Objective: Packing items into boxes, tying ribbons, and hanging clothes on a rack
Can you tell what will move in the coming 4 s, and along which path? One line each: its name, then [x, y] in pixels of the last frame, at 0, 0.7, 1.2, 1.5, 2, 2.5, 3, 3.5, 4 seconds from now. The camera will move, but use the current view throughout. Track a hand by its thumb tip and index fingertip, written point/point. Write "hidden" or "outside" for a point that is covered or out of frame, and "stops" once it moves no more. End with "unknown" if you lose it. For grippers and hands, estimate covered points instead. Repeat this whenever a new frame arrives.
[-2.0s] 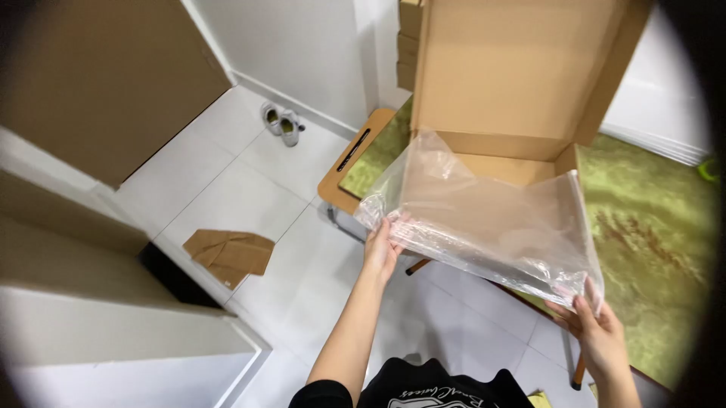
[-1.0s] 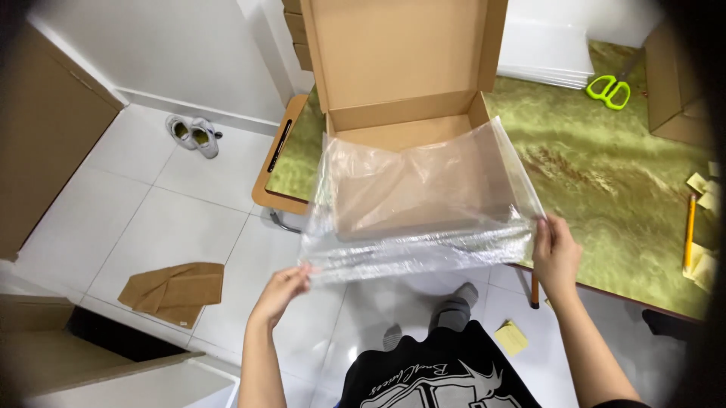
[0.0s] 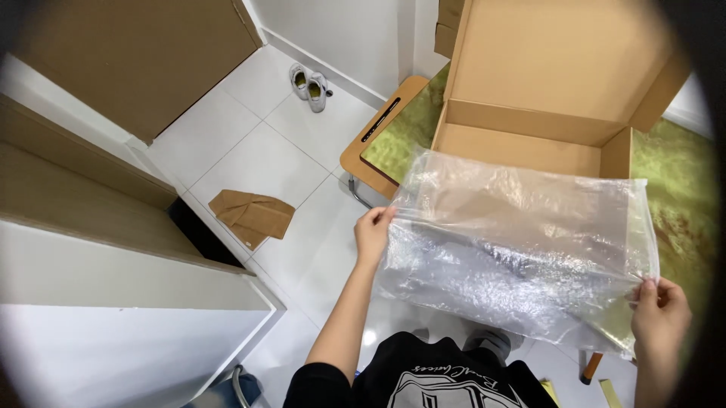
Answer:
clear plastic zip bag: [516, 247] [513, 236] [513, 234] [521, 240] [525, 233] [518, 252] [548, 259] [538, 266] [521, 233]
left hand: [394, 208]/[394, 217] [402, 167]/[398, 165] [407, 166]/[405, 162] [398, 169]/[400, 171] [367, 162]/[372, 167] [402, 167]/[389, 157] [554, 221]/[556, 216] [545, 216]/[546, 223] [499, 157]/[500, 164]
right hand: [650, 279]/[645, 278] [645, 255]/[646, 251] [645, 216]/[632, 229] [655, 223]/[643, 231] [684, 229]/[666, 238] [622, 229]/[609, 234] [578, 246]/[565, 247] [559, 215]/[549, 220] [615, 259]/[614, 260]

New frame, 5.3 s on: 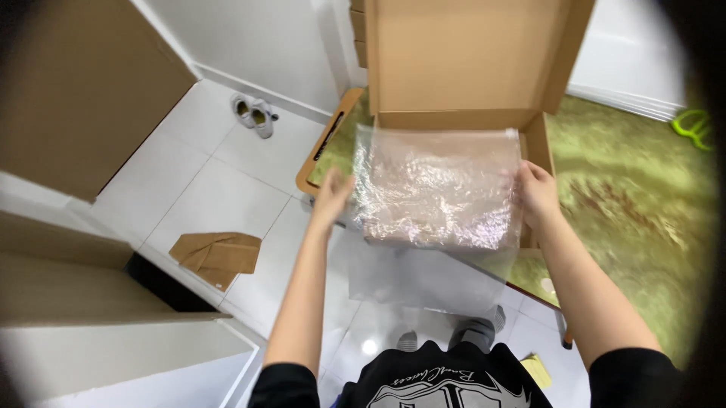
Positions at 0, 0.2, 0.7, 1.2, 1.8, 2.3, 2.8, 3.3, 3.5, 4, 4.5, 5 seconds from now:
clear plastic zip bag: [437, 215] [428, 221] [426, 229] [448, 240] [498, 226] [499, 266] [476, 231] [578, 263] [669, 272] outside [660, 26] [637, 40]
left hand: [357, 175]/[336, 167] [351, 223]/[344, 218] [359, 230]/[358, 230] [350, 202]/[353, 210] [401, 177]/[396, 136] [517, 221]/[512, 198] [453, 146]/[454, 152] [593, 247]/[606, 194] [603, 237]/[571, 208] [636, 104]/[627, 114] [567, 114]/[562, 108] [502, 158]/[501, 156]
right hand: [522, 163]/[522, 165] [508, 187]/[533, 181] [513, 250]/[519, 250] [583, 217]/[575, 224] [612, 219]/[641, 170] [529, 241]/[527, 233] [564, 250]/[563, 253] [579, 266]/[562, 257] [672, 281]/[655, 264] outside [655, 84]/[646, 87] [640, 94]/[640, 94]

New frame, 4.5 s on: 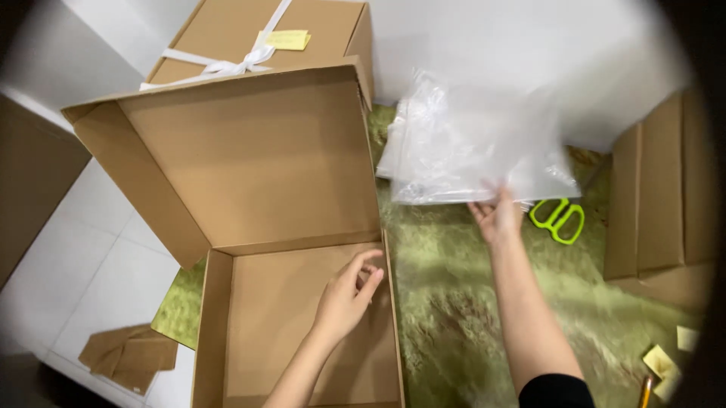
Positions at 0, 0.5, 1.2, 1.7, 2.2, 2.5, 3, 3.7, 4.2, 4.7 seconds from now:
clear plastic zip bag: [476, 145] [470, 152] [477, 144] [451, 168] stops
plain cardboard mailer box: [289, 240] [289, 240] [289, 240] [297, 240] [307, 248] [289, 268] [267, 295] [270, 305] [232, 328] [245, 387]
left hand: [379, 274]/[382, 256] [339, 303]/[343, 294] [349, 317]/[348, 306] [347, 338]/[344, 307] [310, 332]/[310, 311] [198, 383]/[179, 361] [202, 358]/[205, 341] [198, 357]/[207, 338] [109, 337]/[76, 287] [65, 354]/[103, 327]
right hand: [500, 183]/[496, 181] [494, 186]/[495, 185] [471, 182]/[474, 182] [468, 182]/[454, 180] [377, 166]/[384, 175] [393, 198]/[397, 208] [396, 334]/[412, 305] [375, 329]/[385, 300] [367, 348]/[390, 323] outside/[382, 397]

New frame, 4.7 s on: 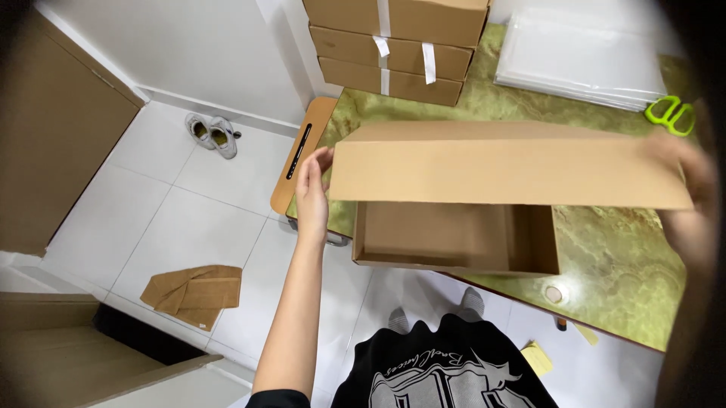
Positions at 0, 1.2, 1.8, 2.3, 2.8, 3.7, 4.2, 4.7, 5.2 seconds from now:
plain cardboard mailer box: [476, 187] [496, 169] [522, 145] [517, 136] [521, 138] [643, 128] hidden hidden hidden
left hand: [311, 160]/[328, 150] [338, 156]/[362, 141] [346, 120]/[347, 108] [348, 111]/[358, 95] [346, 119]/[365, 105] [464, 154]/[442, 115] outside outside outside
right hand: [645, 173]/[655, 146] [652, 213]/[649, 170] [721, 179]/[708, 130] [712, 141]/[715, 109] outside/[704, 123] outside outside outside outside

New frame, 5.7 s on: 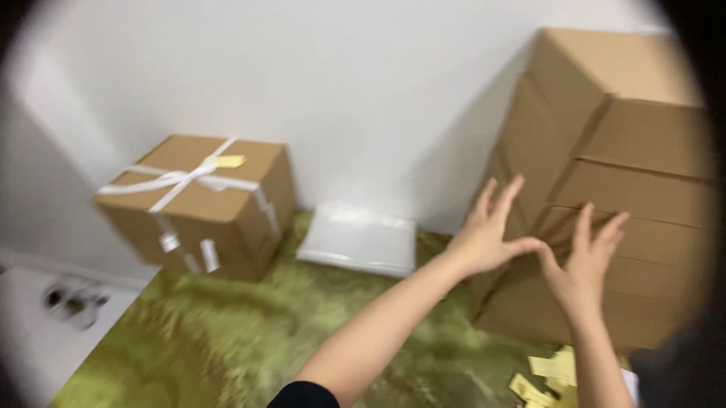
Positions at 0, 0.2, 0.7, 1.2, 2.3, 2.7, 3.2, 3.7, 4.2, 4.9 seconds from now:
cardboard gift box with ribbon: [198, 187] [198, 187] [198, 187] [218, 177] [324, 365] outside [368, 392] [376, 388] stops
white ribbon: [189, 177] [189, 177] [189, 177] [200, 163] [316, 370] [350, 407] [375, 403] stops
yellow paper note: [227, 162] [227, 162] [227, 162] [232, 151] [359, 328] [387, 376] [407, 366] [404, 362] [546, 357] [545, 360]
left hand: [541, 243]/[517, 176] [379, 315]/[374, 298] [176, 321]/[189, 317] [161, 296]/[176, 293] [199, 329]/[216, 298] [257, 361]/[264, 334] [304, 367]/[294, 335] [370, 386]/[376, 368] [382, 389]/[380, 367] outside
right hand: [539, 245]/[590, 202] [464, 260]/[501, 224] [267, 234]/[269, 241] [237, 187]/[258, 219] outside outside outside [422, 375]/[430, 378] [545, 393]/[563, 393] outside

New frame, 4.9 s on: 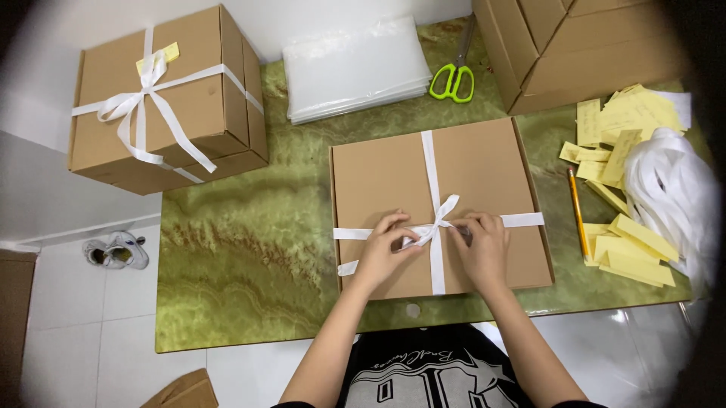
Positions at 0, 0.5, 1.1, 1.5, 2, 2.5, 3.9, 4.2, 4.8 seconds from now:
cardboard gift box with ribbon: [437, 210] [437, 210] [437, 210] [437, 210] [437, 210] [437, 210] [435, 210] [431, 203] [451, 266]
white ribbon: [437, 224] [437, 225] [425, 221] [429, 222] [464, 222] [464, 221] [434, 220] [429, 203] [331, 158]
left hand: [422, 250]/[416, 240] [408, 241]/[404, 237] [308, 201]/[307, 201] [398, 198]/[398, 191] [457, 186]/[457, 180] [469, 205]/[467, 202] [336, 229]/[332, 225] [337, 227]/[330, 216] [244, 167]/[247, 168]
right hand: [450, 231]/[454, 228] [472, 224]/[476, 221] [547, 220]/[577, 209] [425, 251]/[440, 252] [601, 258]/[602, 244] [545, 261]/[552, 243] [505, 266]/[491, 282] [480, 250]/[478, 254] [566, 274]/[546, 255]

